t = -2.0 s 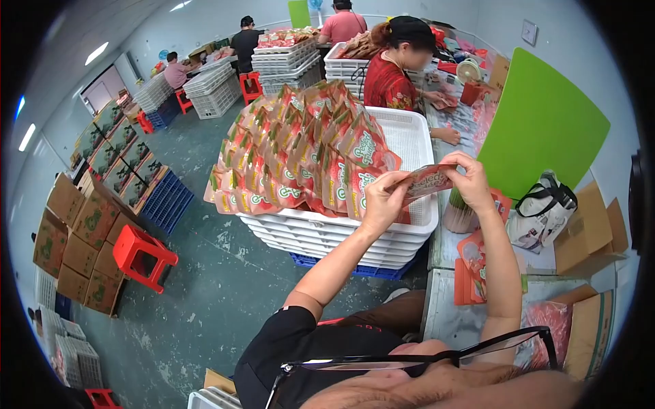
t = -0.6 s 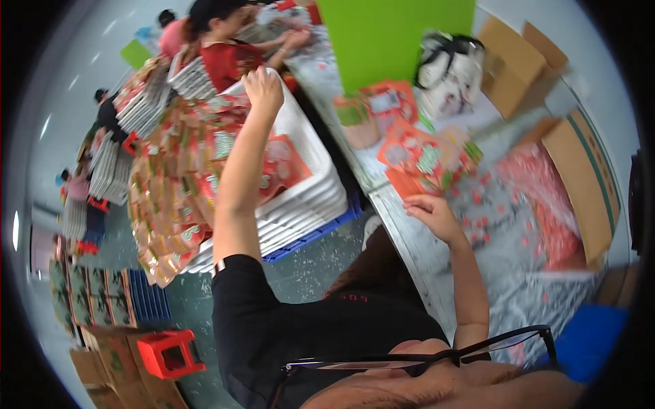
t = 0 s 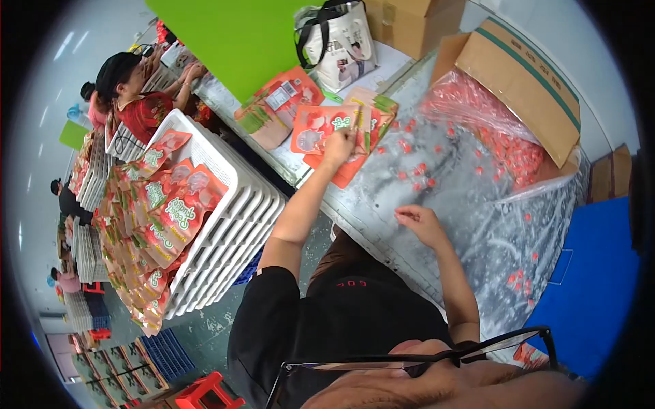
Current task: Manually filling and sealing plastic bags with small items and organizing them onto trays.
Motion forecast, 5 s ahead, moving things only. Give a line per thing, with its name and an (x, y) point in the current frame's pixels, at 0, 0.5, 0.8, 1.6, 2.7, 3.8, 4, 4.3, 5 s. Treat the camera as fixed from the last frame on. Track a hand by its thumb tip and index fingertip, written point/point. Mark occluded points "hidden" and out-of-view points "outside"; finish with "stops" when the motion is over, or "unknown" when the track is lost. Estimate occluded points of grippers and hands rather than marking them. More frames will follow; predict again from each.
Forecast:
red printed candy pouch: (326, 129) (344, 193) (349, 203) (352, 228) (334, 210) (354, 196) (351, 195) (347, 201) (342, 201)
handful of red wrapped candies: (418, 175) (418, 175) (418, 175) (418, 175) (390, 185) (373, 179) hidden hidden hidden
handful of red wrapped candies: hidden hidden hidden hidden (401, 134) (401, 134) (401, 139) (402, 145) (403, 183)
left hand: (358, 134)/(350, 138) (367, 195)/(359, 201) (369, 211)/(364, 214) (352, 245)/(371, 206) (344, 221)/(340, 181) (361, 209)/(356, 175) (353, 212)/(348, 178) (348, 216)/(343, 183) (344, 219)/(339, 185)
right hand: (398, 218)/(396, 211) (376, 219)/(377, 203) (362, 244)/(362, 229) (395, 200)/(393, 192) (375, 195)/(376, 185) (374, 186)/(374, 158) (376, 150)/(398, 119) (385, 155)/(395, 131) (406, 195)/(419, 167)

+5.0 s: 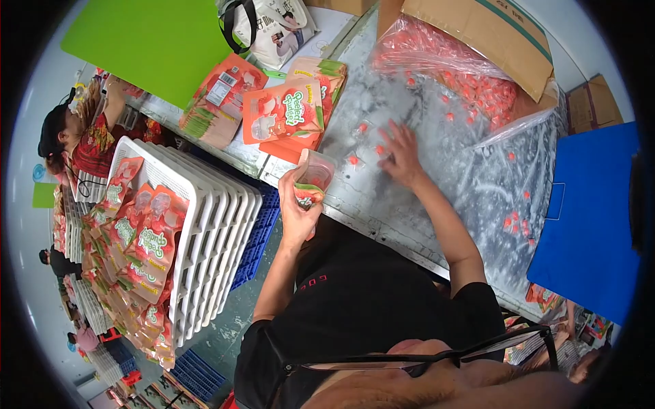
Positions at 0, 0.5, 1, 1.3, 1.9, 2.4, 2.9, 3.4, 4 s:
red printed candy pouch: (311, 181) (319, 179) (336, 176) (348, 167) (335, 165) (330, 163) (329, 188) (334, 195) (333, 197)
handful of red wrapped candies: (372, 147) (371, 164) (376, 156) (377, 153) hidden hidden hidden hidden hidden
handful of red wrapped candies: hidden hidden hidden hidden hidden hidden (411, 139) (397, 167) (405, 180)
left hand: (316, 201)/(302, 167) (323, 198)/(310, 165) (350, 194)/(338, 158) (362, 188)/(352, 151) (341, 185)/(325, 149) (333, 184)/(324, 145) (333, 208)/(322, 171) (337, 216)/(327, 181) (335, 219)/(326, 184)
right hand: (378, 159)/(385, 127) (358, 171)/(355, 161) (384, 134)/(377, 128) (388, 134)/(375, 130) (475, 54)/(483, 51) (429, 65)/(434, 56) (416, 114)/(426, 96) (397, 165)/(399, 144) (410, 192)/(418, 168)

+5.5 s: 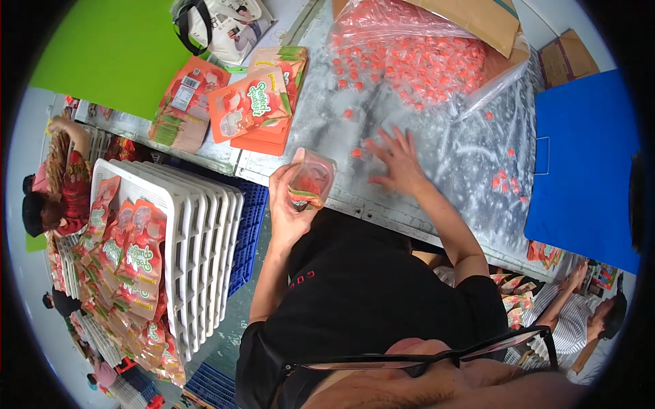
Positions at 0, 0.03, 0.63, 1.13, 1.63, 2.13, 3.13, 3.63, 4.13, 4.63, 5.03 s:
red printed candy pouch: (310, 180) (311, 179) (324, 170) (336, 171) (344, 161) (330, 170) (337, 179) (333, 184) stops
handful of red wrapped candies: (370, 151) (368, 150) (374, 158) (351, 162) hidden hidden hidden hidden hidden hidden hidden
left hand: (317, 201)/(300, 164) (318, 200)/(300, 163) (332, 189)/(313, 152) (351, 185)/(338, 146) (363, 178)/(334, 138) (338, 191)/(303, 134) (335, 174)/(344, 169) (315, 167)/(323, 157) (315, 161)/(326, 157) (322, 164)/(327, 160) (325, 164)/(327, 158)
right hand: (378, 172)/(376, 144) (373, 173)/(368, 144) (375, 167)/(371, 159) (357, 171)/(350, 163) (380, 125)/(358, 128) (371, 186)/(360, 177) (365, 176)/(355, 165) (356, 155)/(353, 150) (359, 146)/(352, 144) (347, 160)/(342, 153) (347, 160)/(341, 152)

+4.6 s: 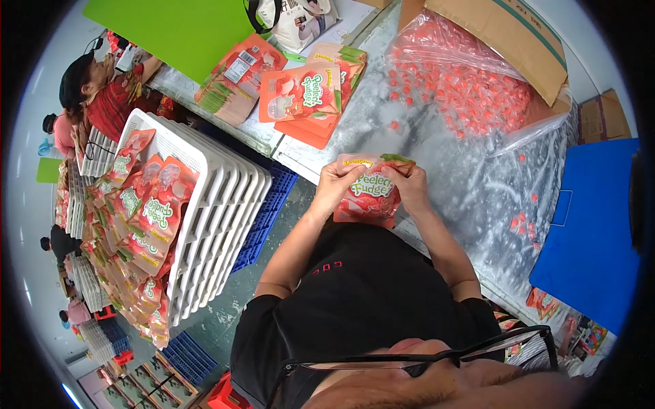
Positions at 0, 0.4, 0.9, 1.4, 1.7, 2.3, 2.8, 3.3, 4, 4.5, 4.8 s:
red printed candy pouch: (369, 189) (369, 189) (370, 180) (357, 177) (354, 185) (109, 160) (138, 161) (133, 159) stops
red printed candy pouch: (301, 93) (301, 93) (301, 93) (301, 93) (301, 93) (301, 93) (301, 93) (301, 93) (312, 96) (331, 160) (327, 175)
left hand: (359, 167)/(364, 165) (362, 168)/(365, 162) (380, 183)/(361, 148) (386, 192)/(363, 154) (337, 151)/(350, 153) (103, 171)/(104, 163) (167, 138)/(156, 134) (243, 79)/(232, 80) (343, 122)/(330, 127) (352, 161)/(347, 167) (355, 170)/(351, 170)
right hand: (384, 169)/(380, 161) (383, 169)/(380, 160) (382, 154)/(377, 152) (376, 150)/(374, 151) (378, 148)/(374, 140) (363, 126)/(354, 124) (381, 149)/(377, 150) (383, 151)/(378, 150) (378, 141)/(377, 130) (357, 181)/(359, 171) (354, 207)/(358, 196)

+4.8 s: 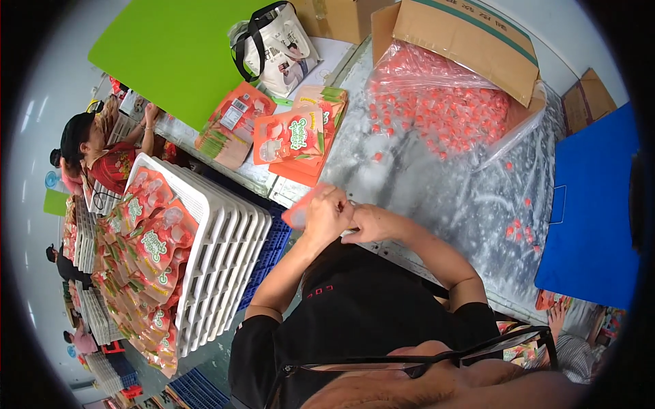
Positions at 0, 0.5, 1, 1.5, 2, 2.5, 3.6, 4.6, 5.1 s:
red printed candy pouch: (319, 210) (333, 233) (328, 231) (329, 232) (327, 229) (324, 230) (321, 226) (341, 207) (344, 212)
handful of red wrapped candies: hidden hidden (383, 116) (383, 138) (392, 172) (387, 172) (381, 180) (400, 186) (388, 190)
left hand: (344, 203)/(340, 203) (348, 253)/(363, 200) (328, 236)/(333, 200) (329, 236)/(334, 203) (324, 234)/(331, 202) (322, 234)/(328, 202) (319, 232)/(325, 198) (359, 237)/(355, 188) (365, 237)/(369, 201)
right hand: (347, 238)/(351, 226) (344, 248)/(349, 243) (356, 140)/(368, 117) (363, 164)/(372, 141) (414, 173)/(410, 160) (394, 199)/(396, 180) (383, 198)/(380, 168) (387, 183)/(393, 188) (395, 160)/(388, 172)

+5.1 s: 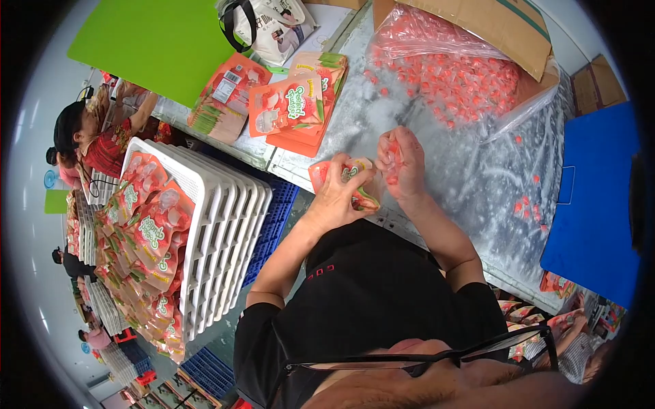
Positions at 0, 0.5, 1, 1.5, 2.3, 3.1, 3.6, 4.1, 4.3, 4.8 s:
red printed candy pouch: (347, 184) (357, 181) (361, 195) (353, 196) (352, 196) (365, 202) (363, 203) (370, 197) (381, 196) (356, 185)
handful of red wrapped candies: (393, 161) (396, 155) (399, 162) (413, 169) (405, 181) (403, 171) hidden hidden hidden hidden
left hand: (369, 210)/(373, 172) (383, 218)/(383, 164) (374, 201)/(386, 175) (379, 220)/(393, 185) (380, 200)/(386, 194) (376, 177)/(377, 173) (378, 169)/(381, 166) (389, 181)/(399, 168) (376, 231)/(403, 153) (359, 206)/(360, 160)
right hand: (400, 129)/(393, 141) (403, 131)/(398, 139) (408, 136)/(402, 146) (423, 144)/(415, 153) (416, 157)/(409, 166) (403, 166)/(394, 161) (395, 205)/(391, 169) (393, 216)/(391, 210) (400, 212)/(399, 207) (412, 113)/(418, 98)

